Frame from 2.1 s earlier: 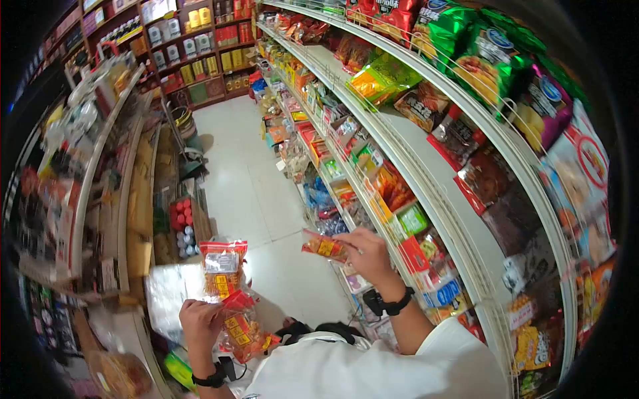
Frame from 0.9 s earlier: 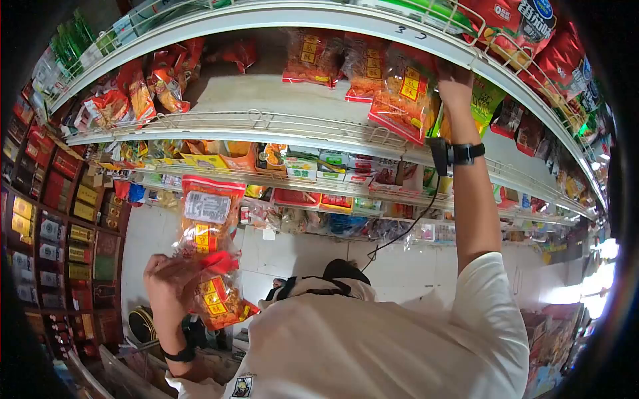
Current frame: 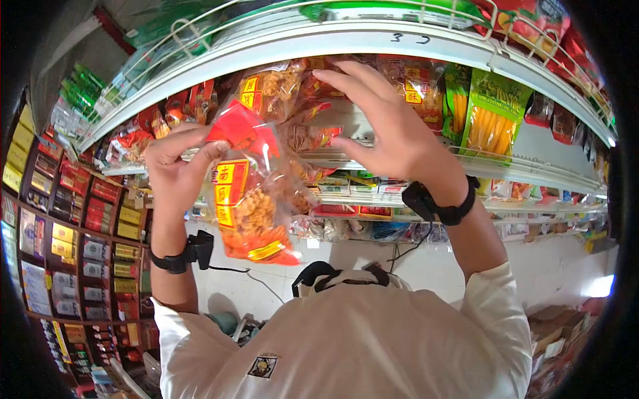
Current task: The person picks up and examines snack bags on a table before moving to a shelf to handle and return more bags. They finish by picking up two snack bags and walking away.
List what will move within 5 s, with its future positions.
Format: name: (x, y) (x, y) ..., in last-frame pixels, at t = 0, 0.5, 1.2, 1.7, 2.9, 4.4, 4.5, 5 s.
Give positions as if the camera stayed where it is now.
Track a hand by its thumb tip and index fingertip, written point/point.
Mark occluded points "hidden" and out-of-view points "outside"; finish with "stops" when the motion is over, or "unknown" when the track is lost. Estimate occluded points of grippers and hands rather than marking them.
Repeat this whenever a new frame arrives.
clear red-topped pumpkin crisp bag: (268, 95) (303, 73) (330, 73) (324, 91) stops
clear red-topped pumpkin crisp bag: (248, 195) (257, 160) (290, 148) (294, 154) (290, 174) (457, 98) (447, 100) (442, 105)
clear red-topped pumpkin crisp bag: (305, 135) (327, 126) (296, 127) stops
left hand: (221, 146)/(220, 134) (247, 110)/(247, 95) (280, 100)/(282, 93) (276, 109)/(279, 97) (246, 95)/(246, 73) (428, 86)/(412, 91) (411, 93)/(391, 87) (445, 132)/(393, 83)
right hand: (344, 133)/(327, 76) (333, 134)/(328, 90) (349, 127)/(350, 97) (322, 169)/(337, 122) (308, 173)/(299, 155) (490, 60)/(463, 53) (474, 65)/(458, 65) (460, 94)/(459, 88)

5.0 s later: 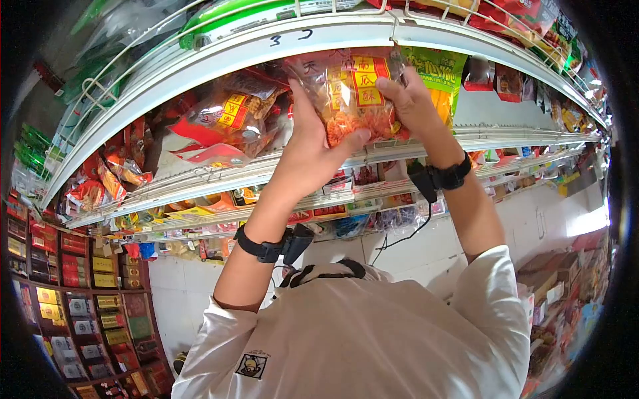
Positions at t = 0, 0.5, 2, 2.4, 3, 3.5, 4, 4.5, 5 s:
clear red-topped pumpkin crisp bag: (357, 95) (364, 104) (375, 163) (368, 144) (419, 163) (290, 225) (304, 141) (287, 120) (277, 132)
clear red-topped pumpkin crisp bag: hidden hidden (341, 95) (326, 83) (331, 110) stops
clear red-topped pumpkin crisp bag: (215, 153) (215, 153) (215, 153) (215, 153) (215, 153) (215, 153) (215, 153) (215, 153) (226, 118)
left hand: (360, 123)/(302, 84) (340, 148)/(314, 100) (339, 133)/(335, 102) (328, 135)/(333, 96) (317, 198)/(330, 157) (158, 138)/(153, 122) (205, 107)/(212, 97) (178, 115)/(196, 106) (203, 110)/(199, 97)
right hand: (376, 78)/(378, 71) (384, 106)/(390, 113) (389, 170)/(387, 143) (385, 144)/(377, 112) (437, 177)/(433, 134) (311, 240)/(286, 177) (310, 167)/(314, 119) (287, 131)/(299, 87) (276, 151)/(285, 102)

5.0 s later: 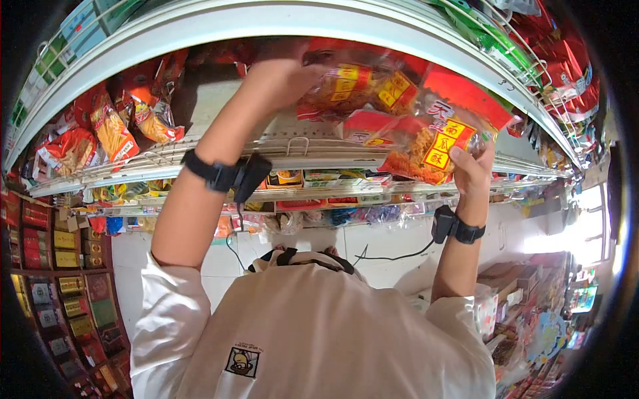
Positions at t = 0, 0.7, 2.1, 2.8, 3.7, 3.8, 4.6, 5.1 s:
clear red-topped pumpkin crisp bag: (395, 92) (395, 92) (425, 96) (414, 101) (423, 101) (419, 104) (453, 113) (427, 122)
clear red-topped pumpkin crisp bag: (444, 135) (387, 175) (374, 92) (352, 92) (353, 96) (352, 95) (336, 94) (351, 85)
clear red-topped pumpkin crisp bag: (339, 88) (355, 88) hidden hidden hidden hidden hidden hidden
left hand: (321, 68)/(308, 51) (338, 80)/(324, 54) (366, 102)/(332, 28) (351, 127)/(317, 67) (366, 128)/(322, 84) (363, 127)/(315, 87) (334, 118)/(292, 83) (355, 115)/(318, 87)
right hand: (449, 152)/(452, 111) (395, 193)/(395, 148) (435, 94)/(458, 88) (421, 91)/(437, 95) (480, 95)/(477, 92) (446, 88)/(450, 90) (495, 127)/(480, 115) (458, 133)/(455, 122)

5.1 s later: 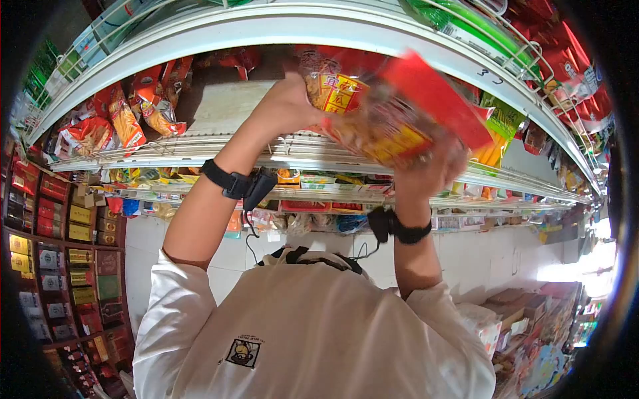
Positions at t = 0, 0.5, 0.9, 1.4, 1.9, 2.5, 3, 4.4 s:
clear red-topped pumpkin crisp bag: (404, 125) (363, 101) (345, 103) (347, 97) (356, 99) (362, 102) (372, 107) (370, 112)
clear red-topped pumpkin crisp bag: hidden (447, 127) (447, 127) (447, 127) (447, 127) (411, 116) (417, 118) (423, 123)
left hand: (335, 118)/(305, 90) (306, 124)/(303, 73) (332, 128)/(314, 111) (336, 118)/(308, 87) (336, 123)/(296, 80) (331, 100)/(329, 89) (334, 101)/(328, 80) (313, 276)/(315, 277)
right hand: (439, 136)/(439, 125) (403, 70)/(397, 73) (364, 106)/(400, 87) (352, 118)/(377, 99) (445, 145)/(480, 131) (419, 97)/(448, 93) (431, 107)/(432, 93) (510, 161)/(517, 157)

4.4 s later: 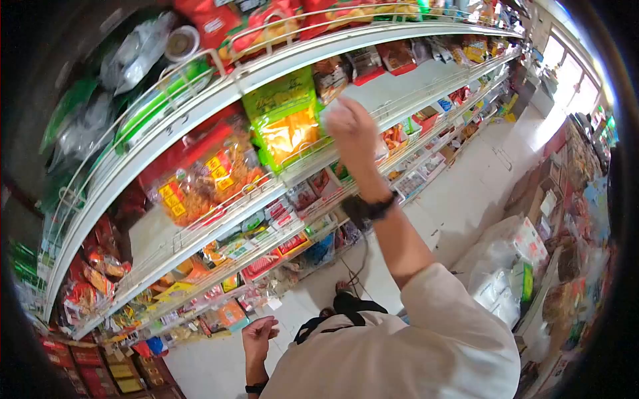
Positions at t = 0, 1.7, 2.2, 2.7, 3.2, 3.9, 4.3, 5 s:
left hand: (268, 319)/(273, 318) (565, 168)/(570, 166) unknown
right hand: (328, 116)/(337, 104) (588, 173)/(585, 166) unknown

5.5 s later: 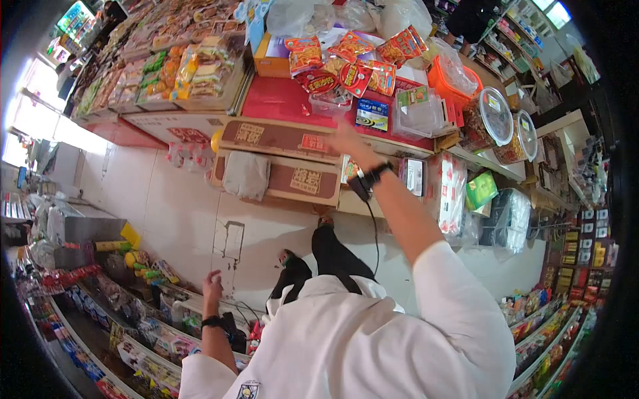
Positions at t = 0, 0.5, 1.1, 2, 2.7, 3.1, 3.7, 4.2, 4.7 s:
red sweet potato chip bag: (318, 82) (306, 109) (288, 175) (273, 222) (419, 314) (483, 351) (533, 319) (544, 311) (562, 311)
red sweet potato chip bag: (349, 76) (349, 76) (338, 81) (345, 97) hidden hidden hidden hidden hidden
left hand: (220, 275)/(220, 271) (262, 183)/(270, 182) (288, 180)/(286, 171) (263, 226)/(262, 224) (428, 304)/(430, 301) (489, 340)/(494, 346) (532, 317)/(529, 315) (545, 311)/(542, 311) (565, 307)/(561, 309)
right hand: (322, 141)/(332, 119) (310, 129)/(307, 118) (363, 81)/(376, 83) (358, 99)/(360, 102) (430, 311)/(434, 306) (478, 358)/(484, 349) (534, 324)/(532, 322) (545, 316)/(542, 315) (555, 326)/(554, 321)

